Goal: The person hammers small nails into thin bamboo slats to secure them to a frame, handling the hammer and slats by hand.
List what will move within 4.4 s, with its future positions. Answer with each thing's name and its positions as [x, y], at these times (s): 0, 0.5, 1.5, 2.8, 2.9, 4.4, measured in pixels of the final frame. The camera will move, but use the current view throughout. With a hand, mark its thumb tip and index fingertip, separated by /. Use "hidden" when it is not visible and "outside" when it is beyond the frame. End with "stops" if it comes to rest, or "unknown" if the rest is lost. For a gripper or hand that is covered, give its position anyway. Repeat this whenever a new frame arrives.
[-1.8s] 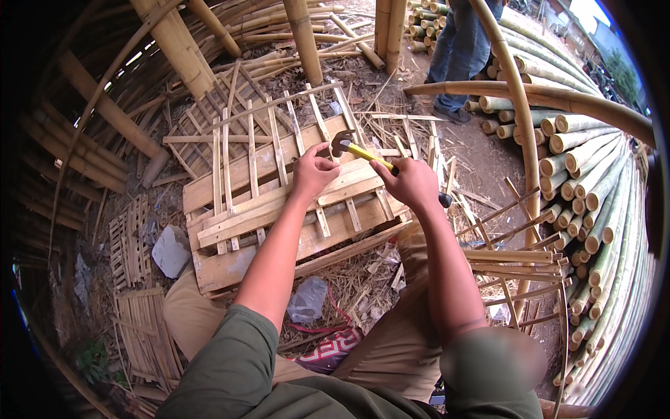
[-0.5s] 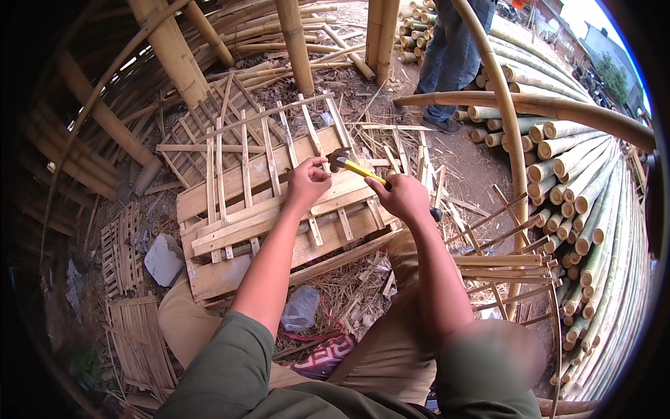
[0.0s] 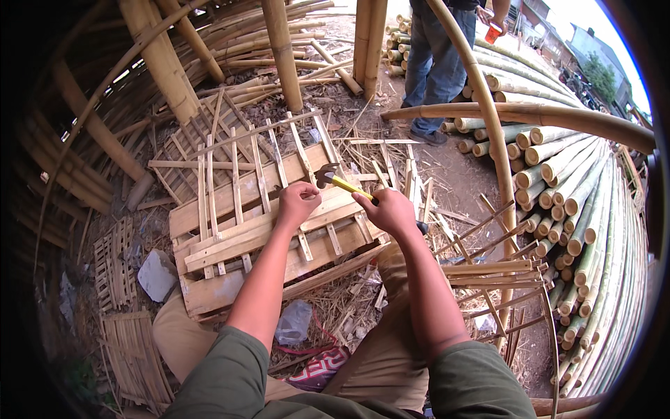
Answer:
claw hammer with yellow and black handle: [359, 193] [359, 196] [358, 197] [345, 197] [345, 195] [351, 185]
right hand: [353, 198]/[375, 211] [352, 200]/[374, 211] [351, 200]/[375, 211] [345, 202]/[362, 216] [345, 200]/[361, 214] [346, 196]/[358, 212]

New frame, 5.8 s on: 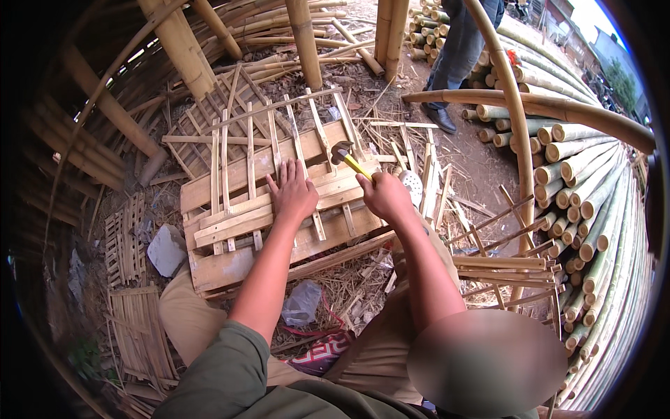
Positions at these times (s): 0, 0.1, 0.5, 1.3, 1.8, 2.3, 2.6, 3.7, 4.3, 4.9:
claw hammer with yellow and black handle: [360, 171] [364, 172] [367, 178] [368, 179] [361, 183] [363, 182] [365, 180] [367, 173] [362, 183] [373, 193]
black smartphone: hidden hidden hidden hidden hidden hidden hidden outside outside [497, 7]
left hand: [306, 179]/[293, 160] [308, 179]/[297, 159] [320, 181]/[319, 170] [317, 178]/[317, 170] [316, 179]/[318, 168] [300, 175]/[286, 158] [301, 178]/[286, 156] [303, 177]/[290, 160] stops
right hand: [359, 177]/[373, 192] [363, 179]/[376, 195] [365, 185]/[376, 201] [365, 185]/[378, 200] [360, 188]/[374, 204] [361, 187]/[376, 203] [363, 186]/[378, 203] [368, 185]/[379, 193] [366, 192]/[377, 185] [494, 14]/[490, 20]

